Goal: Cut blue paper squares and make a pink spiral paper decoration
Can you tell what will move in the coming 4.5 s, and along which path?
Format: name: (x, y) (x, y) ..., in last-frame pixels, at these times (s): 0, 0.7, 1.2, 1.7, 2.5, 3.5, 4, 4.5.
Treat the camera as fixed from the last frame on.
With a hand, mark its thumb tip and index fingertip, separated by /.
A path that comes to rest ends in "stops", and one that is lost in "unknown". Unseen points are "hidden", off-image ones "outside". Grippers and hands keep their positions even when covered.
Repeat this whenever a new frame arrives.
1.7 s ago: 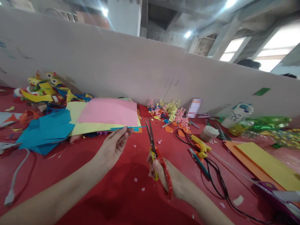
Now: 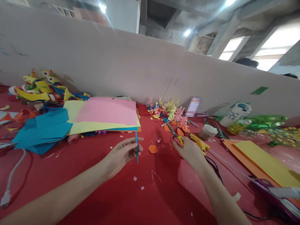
thin blue paper strip: (137, 146) (145, 167) (143, 169) (150, 154) (145, 164) (141, 178) (139, 168) (133, 167)
yellow hot glue gun: (200, 144) (200, 144) (200, 144) (200, 144) (200, 144) (200, 144) (198, 143) (206, 130)
left hand: (138, 144)/(142, 139) (151, 161)/(151, 164) (146, 160)/(141, 173) (140, 154)/(139, 163) (136, 144)/(135, 139) (150, 163)/(147, 165) (148, 157)/(145, 155) (142, 149)/(141, 152)
right hand: (175, 141)/(179, 143) (150, 152)/(148, 154) (147, 154)/(148, 156) (159, 141)/(158, 144) (152, 150)/(151, 151) (147, 158)/(147, 161) (195, 138)/(200, 139) (198, 135)/(200, 137)

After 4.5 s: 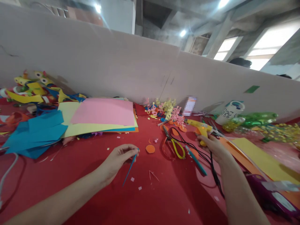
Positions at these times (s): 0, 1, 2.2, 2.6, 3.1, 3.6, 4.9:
thin blue paper strip: (131, 168) (127, 156) (125, 157) (124, 157) (127, 158) (126, 163) (130, 163)
yellow hot glue gun: (202, 129) (155, 142) (153, 146) (154, 146) (189, 131) (191, 139) (188, 140)
small pink paper piece: (156, 141) (156, 141) (156, 141) (156, 141) (156, 141) (156, 141) (142, 148)
left hand: (139, 150)/(138, 153) (131, 143)/(131, 145) (132, 145)/(132, 144) (133, 145)/(133, 145) (134, 146)/(134, 146) (136, 150)/(136, 148) (137, 151)/(138, 152)
right hand: (195, 134)/(196, 136) (154, 151)/(153, 150) (154, 154)/(151, 148) (154, 154)/(151, 148) (186, 133)/(183, 138) (192, 136)/(195, 143) (144, 150)/(144, 148)

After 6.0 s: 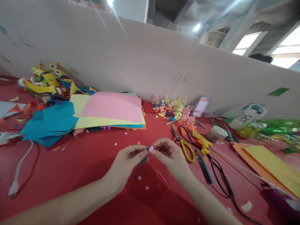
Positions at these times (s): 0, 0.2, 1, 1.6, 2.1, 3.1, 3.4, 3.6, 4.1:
thin blue paper strip: (142, 162) (143, 163) (144, 168) (146, 170) (148, 171) (153, 137) (156, 136) (154, 135) (153, 139)
yellow hot glue gun: (203, 142) (203, 142) (203, 142) (203, 142) (203, 142) (203, 140) (205, 133) (212, 121) (186, 131)
small pink paper piece: (151, 149) (151, 149) (151, 149) (152, 148) (152, 149) (151, 123) (154, 123) (150, 122) (152, 125)
left hand: (148, 152)/(148, 150) (149, 153)/(149, 151) (153, 157)/(153, 156) (151, 156)/(151, 156) (153, 158)/(152, 159) (155, 130)/(153, 129) (157, 134)/(158, 133) (156, 132)/(156, 132) (156, 135)/(154, 139)
right hand: (152, 151)/(155, 148) (152, 151)/(154, 147) (151, 151)/(151, 149) (155, 146)/(152, 149) (152, 150)/(153, 151) (200, 143)/(203, 148) (201, 135)/(202, 139) (201, 129)/(200, 130) (183, 139)/(178, 131)

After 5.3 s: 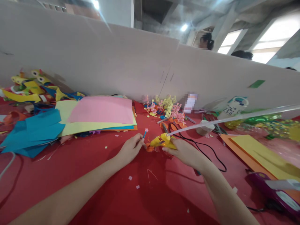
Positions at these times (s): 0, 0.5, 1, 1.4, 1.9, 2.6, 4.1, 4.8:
thin blue paper strip: (144, 137) (144, 137) (144, 137) (142, 139) (155, 135) (155, 137) (151, 138) (151, 137)
yellow hot glue gun: (163, 141) (163, 141) (176, 137) (184, 134) (188, 138) stops
small pink paper piece: (146, 130) (146, 130) (146, 129) (145, 127) (161, 125) (161, 130) (155, 130) (154, 131)
left hand: (144, 140)/(144, 144) (144, 140)/(144, 143) (143, 139)/(143, 144) (143, 137)/(143, 140) (148, 142)/(148, 138) (148, 151)/(148, 144) (147, 150)/(148, 142) (150, 138)/(151, 138)

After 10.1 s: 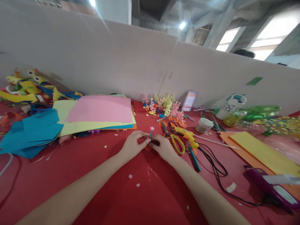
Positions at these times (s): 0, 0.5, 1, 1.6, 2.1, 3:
thin blue paper strip: (150, 135) (150, 136) (151, 136) (143, 136) (139, 133) (138, 133)
small pink paper piece: (152, 128) (152, 129) (154, 128) (145, 128) (140, 124) (139, 125)
orange paper disc: (148, 146) (148, 146) (148, 146) (142, 143) (137, 141) (136, 141)
left hand: (149, 139)/(150, 138) (147, 139)/(150, 138) (143, 142)/(148, 139) (142, 147)/(141, 140) (139, 146)/(135, 135) (137, 145)/(135, 136)
right hand: (150, 143)/(148, 143) (153, 143)/(149, 139) (154, 141)/(150, 139) (166, 133)/(161, 132) (162, 148)/(163, 137) (170, 148)/(170, 143)

